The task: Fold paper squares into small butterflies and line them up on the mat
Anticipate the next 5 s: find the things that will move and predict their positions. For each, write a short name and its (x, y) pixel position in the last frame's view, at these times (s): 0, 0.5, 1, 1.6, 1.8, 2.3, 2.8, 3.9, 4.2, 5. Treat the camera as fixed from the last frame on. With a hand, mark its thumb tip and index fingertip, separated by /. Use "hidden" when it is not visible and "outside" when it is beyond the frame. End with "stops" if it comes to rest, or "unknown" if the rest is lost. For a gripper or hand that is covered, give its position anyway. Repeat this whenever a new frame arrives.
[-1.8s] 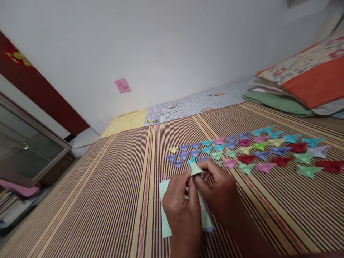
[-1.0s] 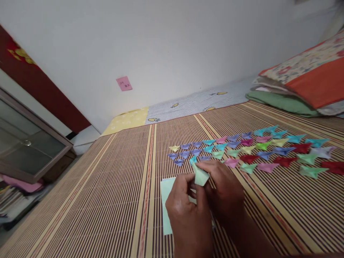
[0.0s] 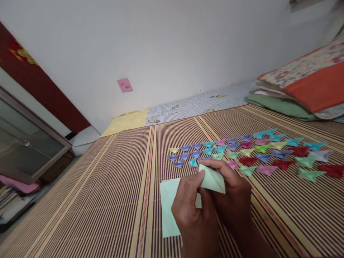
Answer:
light green folded paper: (212, 180) (205, 176) (204, 176) (202, 179) (202, 182) (184, 176) (190, 183) (206, 188) (194, 179) (203, 191)
left hand: (199, 183)/(208, 173) (194, 179)/(197, 171) (186, 173)/(190, 175) (191, 169)/(202, 167) (195, 169)/(205, 169) (184, 170)/(185, 170) (202, 177)/(203, 186) (203, 177)/(206, 194) (192, 175)/(192, 187) (205, 184)/(205, 193)
right hand: (203, 176)/(200, 162) (202, 172)/(197, 157) (205, 175)/(197, 166) (203, 172)/(195, 169) (200, 173)/(193, 171) (200, 169)/(192, 166) (195, 175)/(195, 180) (200, 169)/(202, 180) (199, 169)/(199, 177) (195, 173)/(199, 182)

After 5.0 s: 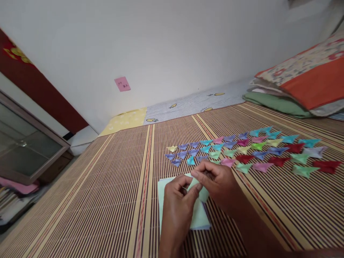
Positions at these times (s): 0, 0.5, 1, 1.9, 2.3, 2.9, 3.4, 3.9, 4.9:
light green folded paper: (199, 188) (188, 180) (190, 175) (190, 180) (188, 179) (188, 179) (189, 179) (189, 181) (187, 182)
left hand: (201, 182)/(201, 191) (187, 174)/(185, 181) (185, 172)/(185, 172) (185, 177)/(186, 176) (183, 174)/(179, 168) (184, 174)/(182, 172) (185, 175)/(185, 175) (183, 174)/(183, 178) (183, 173)/(179, 175)
right hand: (192, 171)/(195, 180) (190, 174)/(197, 181) (192, 170)/(194, 166) (193, 173)/(192, 175) (191, 175)/(188, 167) (191, 171)/(194, 180) (192, 171)/(193, 177) (191, 173)/(191, 174) (188, 176)/(197, 189)

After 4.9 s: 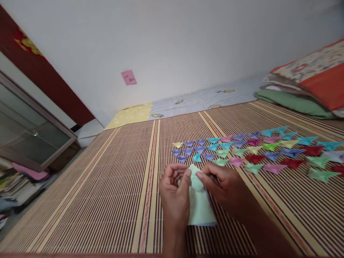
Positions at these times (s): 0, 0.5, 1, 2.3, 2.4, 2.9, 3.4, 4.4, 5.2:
light green folded paper: (195, 178) (193, 177) (198, 180) (190, 165) (189, 165) (195, 171) (194, 165) (195, 170) (194, 171)
left hand: (192, 168)/(187, 170) (188, 168)/(181, 169) (202, 174)/(193, 170) (191, 168)/(189, 170) (190, 168)/(189, 168) (196, 172)/(193, 175) (195, 169)/(192, 171) (192, 169)/(189, 174) (191, 168)/(182, 167)
right hand: (197, 171)/(206, 185) (199, 175)/(205, 188) (199, 167)/(200, 176) (195, 171)/(195, 171) (197, 170)/(194, 164) (198, 171)/(198, 175) (200, 168)/(203, 175) (200, 167)/(204, 174) (197, 172)/(199, 177)

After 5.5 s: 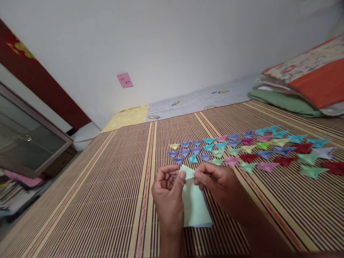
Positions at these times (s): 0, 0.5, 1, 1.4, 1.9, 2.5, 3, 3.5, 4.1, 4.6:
light green folded paper: (188, 173) (194, 170) (197, 171) (197, 173) (199, 178) (200, 177) (196, 178) (184, 172) (187, 169) (188, 169)
left hand: (184, 170)/(176, 170) (196, 171)/(194, 178) (196, 172)/(199, 186) (195, 173)/(197, 188) (197, 173)/(196, 187) (203, 179)/(198, 178) (201, 176)/(194, 179) (186, 176)/(180, 177) (189, 174)/(185, 170) (184, 171)/(188, 170)
right hand: (195, 171)/(198, 184) (196, 167)/(197, 174) (196, 169)/(199, 179) (196, 168)/(200, 181) (196, 167)/(198, 178) (200, 164)/(203, 174) (196, 166)/(198, 175) (191, 175)/(184, 173) (196, 170)/(191, 171) (193, 171)/(193, 175)

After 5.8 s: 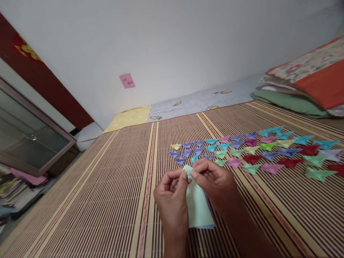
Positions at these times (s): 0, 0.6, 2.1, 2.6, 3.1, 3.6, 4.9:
light green folded paper: (188, 172) (188, 171) (188, 170) (189, 173) (195, 178) (191, 172) (186, 169)
left hand: (187, 171)/(185, 173) (185, 170)/(180, 171) (186, 172)/(189, 177) (187, 172)/(188, 180) (193, 176)/(190, 179) (187, 172)/(183, 164) (186, 173)/(186, 175)

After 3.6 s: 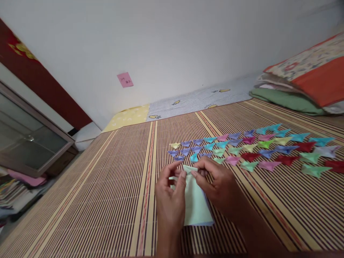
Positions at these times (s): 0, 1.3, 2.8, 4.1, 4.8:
left hand: (185, 171)/(182, 163) (185, 172)/(184, 174) (185, 170)/(182, 172) unknown

